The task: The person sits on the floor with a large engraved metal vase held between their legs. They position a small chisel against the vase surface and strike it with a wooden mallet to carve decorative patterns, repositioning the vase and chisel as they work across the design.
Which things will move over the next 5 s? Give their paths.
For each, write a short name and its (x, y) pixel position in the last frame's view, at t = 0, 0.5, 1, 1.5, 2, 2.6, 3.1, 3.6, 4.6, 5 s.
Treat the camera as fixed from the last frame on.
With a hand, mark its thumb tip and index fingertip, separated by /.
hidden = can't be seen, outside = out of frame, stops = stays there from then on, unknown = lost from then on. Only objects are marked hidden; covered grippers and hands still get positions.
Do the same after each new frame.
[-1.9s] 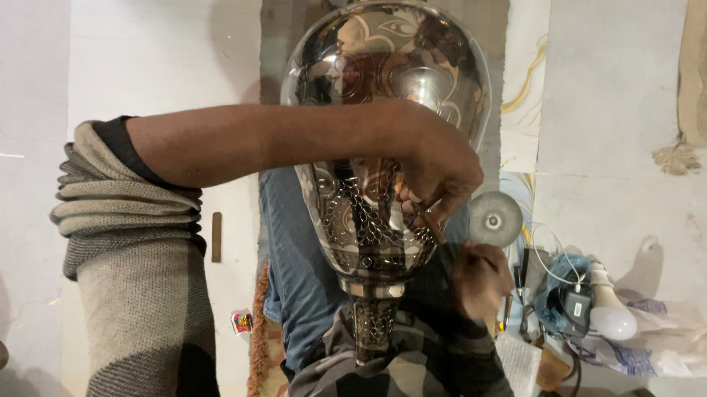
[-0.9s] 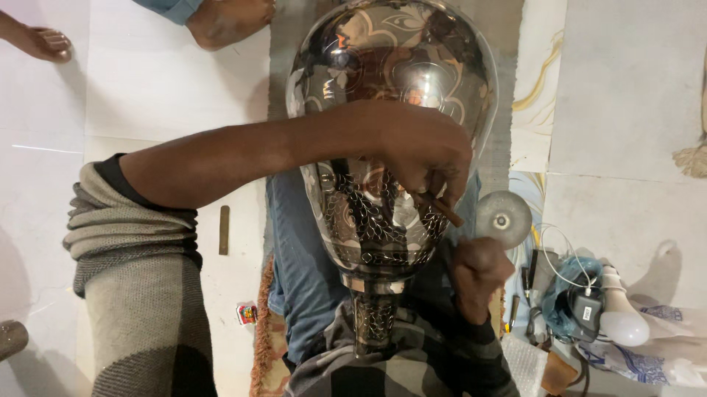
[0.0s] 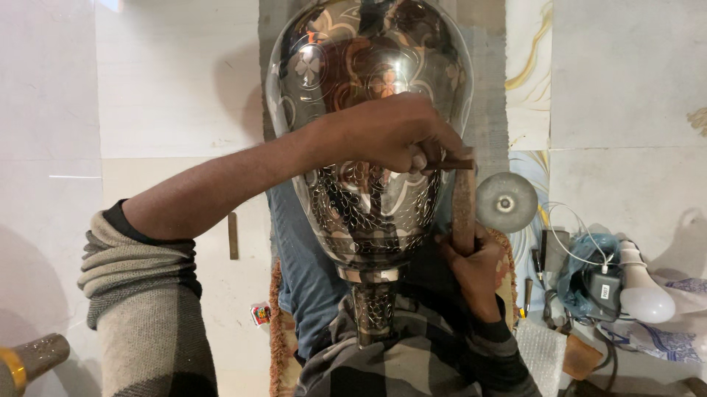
small metal chisel: (444, 164) (436, 164) (421, 149) (402, 128) (406, 129) (412, 126) (256, 150) (265, 127) (274, 58) (279, 23)
wooden mallet stick: (464, 204) (515, 206) (490, 179) (593, 113) (593, 74) (603, 82) (460, 224) (468, 234) (468, 232) (448, 233)
left hand: (417, 162)/(469, 153) (406, 160)/(446, 157) (385, 150)/(434, 142) (381, 139)/(404, 109) (388, 152)/(413, 111) (382, 146)/(416, 114) (269, 157)/(261, 140) (251, 96)/(269, 93) (293, 13)/(320, 18) outside/(321, 10)
right hand: (441, 240)/(451, 232) (476, 221)/(489, 219) (484, 215)/(495, 215) (501, 158)/(515, 151) (506, 152)/(523, 147) (512, 151)/(522, 149) (432, 236)/(434, 231) (447, 225)/(442, 225) (417, 242)/(428, 240) (424, 235)/(404, 230)

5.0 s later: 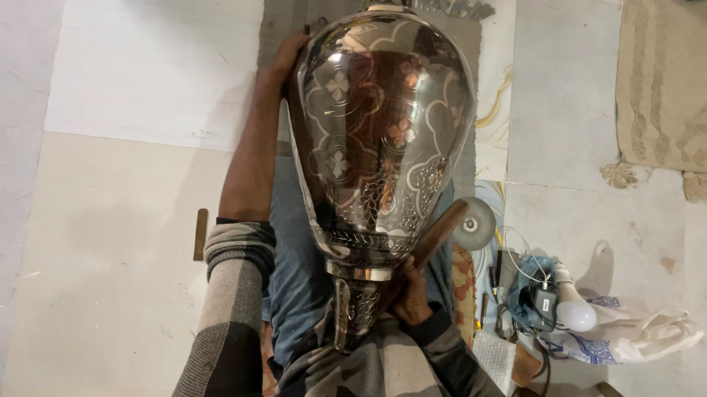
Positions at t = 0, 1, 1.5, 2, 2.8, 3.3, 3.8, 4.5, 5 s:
small metal chisel: (308, 31) (311, 27) (314, 24) (291, 168) (346, 175) (358, 186) (359, 172) (362, 189) (376, 175)
wooden mallet stick: (429, 245) (451, 232) (437, 233) (428, 263) (382, 155) (363, 152) (365, 128) (339, 159) (363, 104)
left hand: (328, 7)/(349, 29) outside/(341, 25) outside/(305, 0) (302, 163)/(303, 140) (339, 183)/(336, 156) (344, 189)/(351, 155) (350, 187)/(354, 163) (350, 192)/(350, 168) (358, 183)/(374, 164)
right hand: (409, 245)/(387, 241) (403, 246)/(414, 241) (404, 248)/(408, 236) (377, 301)/(386, 294) (427, 219)/(431, 181) (446, 169)/(422, 109) (462, 177)/(450, 131) (410, 166)/(400, 125) (462, 185)/(457, 155)

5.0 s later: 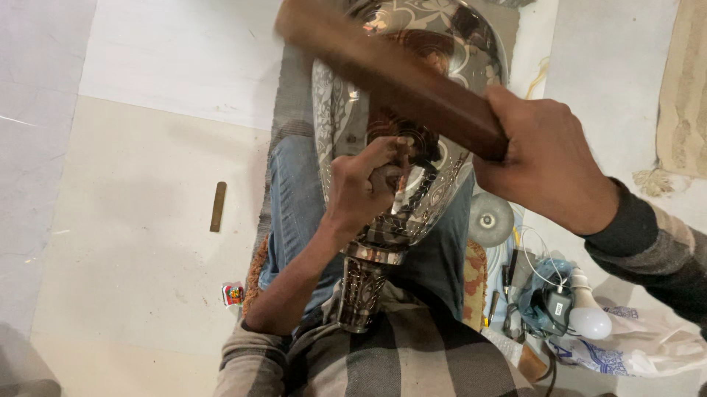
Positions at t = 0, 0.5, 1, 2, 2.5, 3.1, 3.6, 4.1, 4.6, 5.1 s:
small metal chisel: (402, 156) (431, 173) (415, 162) (385, 167) (388, 166) (392, 166) (413, 166) (428, 184) (433, 164) (434, 170)
wooden mallet stick: (395, 79) (488, 170) (517, 183) (369, 119) (376, 152) (352, 108) (450, 142) (539, 208) (460, 229) (474, 195)
left hand: (382, 163)/(401, 143) (403, 170)/(443, 168) (390, 169)/(423, 146) (374, 174)/(369, 154) (376, 180)/(373, 156) (378, 175)/(389, 156) (398, 178)/(432, 156) (395, 181)/(442, 178) (403, 170)/(443, 156) (404, 168)/(448, 162)
right hand: (492, 171)/(490, 138) (483, 221)/(495, 211) (471, 236)/(483, 230) (478, 171)/(472, 136) (453, 155)/(458, 134) (476, 173)/(474, 139) (497, 205)/(505, 177) (474, 248)/(487, 236) (427, 272)/(435, 261) (481, 246)/(488, 231)

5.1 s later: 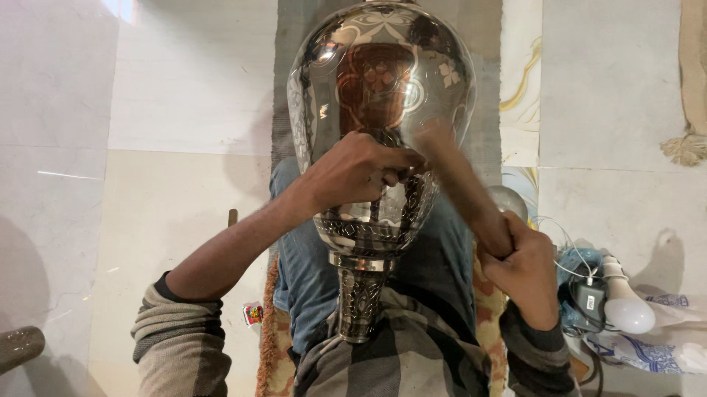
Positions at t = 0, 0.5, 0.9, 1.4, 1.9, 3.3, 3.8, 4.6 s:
small metal chisel: (412, 171) (407, 171) (405, 183) (385, 142) (401, 167) (353, 143) (348, 144) (392, 157)
wooden mallet stick: (466, 190) (457, 157) (486, 168) (472, 240) (471, 217) (408, 71) (315, 47) (519, 133)
left hand: (383, 173)/(424, 162) (375, 181)/(415, 162) (376, 182)/(418, 174) (369, 160)/(393, 130) (379, 172)/(413, 163) (348, 154)/(351, 128) (342, 154)/(348, 138) (364, 165)/(398, 146)
right hand: (481, 242)/(487, 226) (472, 216)/(481, 199) (472, 219)/(481, 211) (433, 281)/(454, 269) (443, 264)/(453, 253) (454, 149)/(466, 125) (426, 119)/(409, 77) (483, 197)/(495, 184)

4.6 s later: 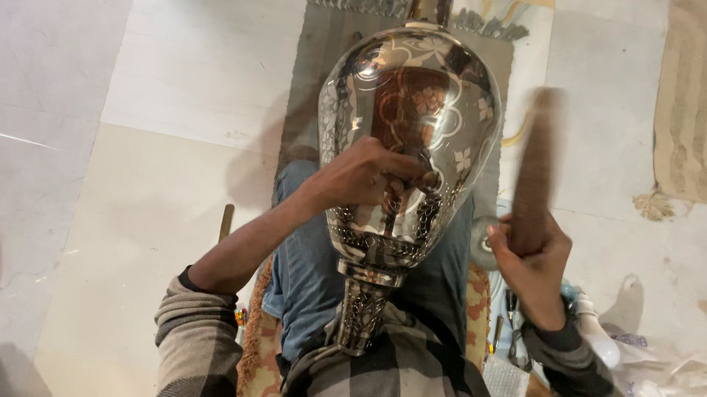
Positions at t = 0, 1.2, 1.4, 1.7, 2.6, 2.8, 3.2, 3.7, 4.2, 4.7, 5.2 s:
small metal chisel: (420, 181) (430, 207) (429, 204) (424, 190) (384, 164) (390, 164) (410, 169) (426, 195) (425, 214) (445, 183) (437, 195)
wooden mallet stick: (537, 176) (526, 272) (520, 265) (497, 228) (423, 74) (390, 66) (443, 116) (532, 187) (471, 247) (485, 273) (460, 256)
left hand: (391, 183)/(429, 172) (416, 204)/(438, 209) (412, 199)/(437, 204) (398, 190)/(437, 185) (375, 174)/(381, 154) (377, 175)/(390, 159) (390, 189)/(410, 161) (403, 196)/(438, 189) (410, 210)/(444, 218) (427, 195)/(447, 188) (405, 193)/(449, 190)
right hand: (497, 229)/(508, 219) (462, 283)/(470, 281) (462, 278)/(471, 271) (482, 271)/(487, 261) (477, 163)/(475, 139) (469, 162)/(460, 124) (483, 190)/(490, 162) (477, 248)/(486, 232) (462, 278)/(477, 275) (439, 292)/(452, 285) (428, 292)/(437, 283)

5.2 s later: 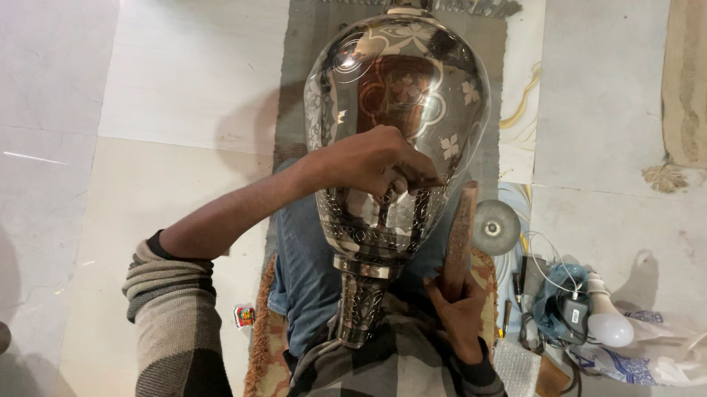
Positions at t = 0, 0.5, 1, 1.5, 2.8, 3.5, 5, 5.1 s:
small metal chisel: (426, 183) (422, 196) (416, 187) (388, 163) (405, 171) (414, 193) (427, 193) (428, 195)
wooden mallet stick: (460, 243) (506, 262) (463, 225) (466, 162) (461, 138) (531, 226) (468, 237) (494, 247)
left hand: (394, 184)/(438, 178) (402, 189)/(437, 195) (396, 186)/(434, 180) (377, 171)/(389, 143) (379, 175)/(418, 160) (381, 191)/(428, 191) (401, 187)/(445, 190) (402, 187)/(446, 192)
right hand: (428, 281)/(438, 271) (449, 277)/(459, 276) (467, 266)/(475, 259) (479, 222)/(487, 202) (482, 195)/(491, 179) (461, 250)/(474, 248) (448, 284)/(481, 251) (457, 286)/(489, 258)

